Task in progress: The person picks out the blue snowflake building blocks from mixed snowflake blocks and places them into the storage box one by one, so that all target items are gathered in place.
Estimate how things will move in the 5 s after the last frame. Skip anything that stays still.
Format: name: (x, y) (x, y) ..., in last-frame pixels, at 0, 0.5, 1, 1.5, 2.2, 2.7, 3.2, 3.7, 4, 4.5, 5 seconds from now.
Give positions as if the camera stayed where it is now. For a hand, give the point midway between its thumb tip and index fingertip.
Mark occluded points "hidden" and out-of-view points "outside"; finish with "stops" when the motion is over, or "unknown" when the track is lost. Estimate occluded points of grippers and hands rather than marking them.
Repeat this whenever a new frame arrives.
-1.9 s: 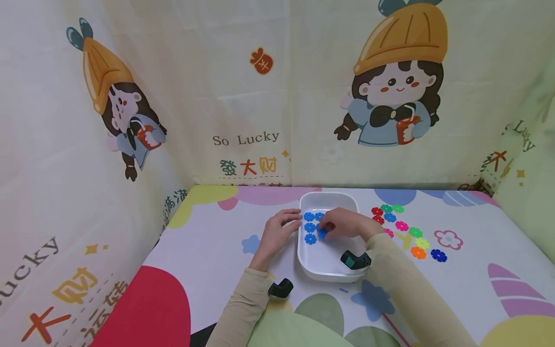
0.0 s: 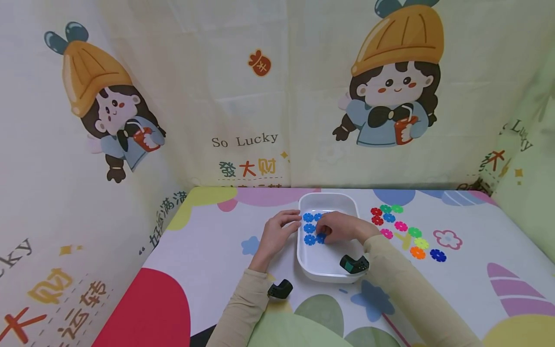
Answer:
right hand: (320, 241) (319, 241) (320, 238) (329, 227) (390, 226) (397, 239) (382, 256) (381, 261) (379, 262) (373, 262) (384, 263)

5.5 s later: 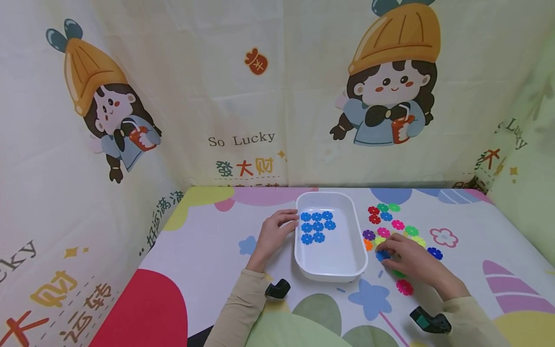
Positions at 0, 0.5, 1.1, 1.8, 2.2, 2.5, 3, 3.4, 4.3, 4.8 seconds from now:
blue snowflake block: (382, 255) (384, 257) (386, 249) (372, 222) (355, 212) (345, 209) (333, 208) (329, 217) (329, 232) (330, 234)
right hand: (381, 263) (382, 266) (384, 256) (371, 228) (355, 218) (345, 215) (331, 215) (327, 221) (326, 239) (328, 240)

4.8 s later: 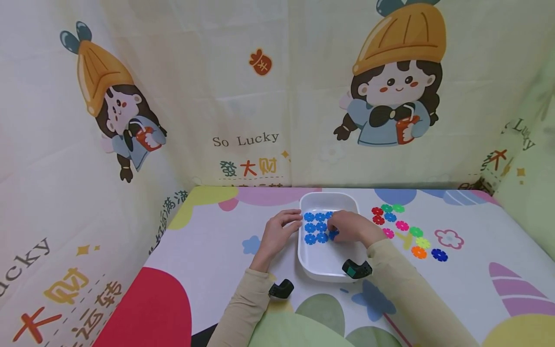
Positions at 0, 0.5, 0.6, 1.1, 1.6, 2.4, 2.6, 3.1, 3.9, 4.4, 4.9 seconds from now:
right hand: (331, 240) (331, 240) (331, 240) (330, 238) (346, 221) (398, 226) (399, 224) (394, 223) (391, 221) stops

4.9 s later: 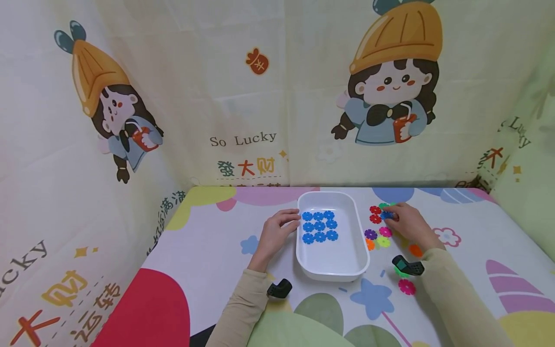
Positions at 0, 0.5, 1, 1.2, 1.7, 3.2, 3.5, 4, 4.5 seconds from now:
blue snowflake block: (388, 215) (385, 218) (382, 218) (382, 219) (381, 209) (311, 239) (311, 245) (310, 249) hidden
right hand: (387, 219) (385, 223) (383, 224) (383, 224) (380, 213) (312, 244) (309, 249) (308, 253) unknown

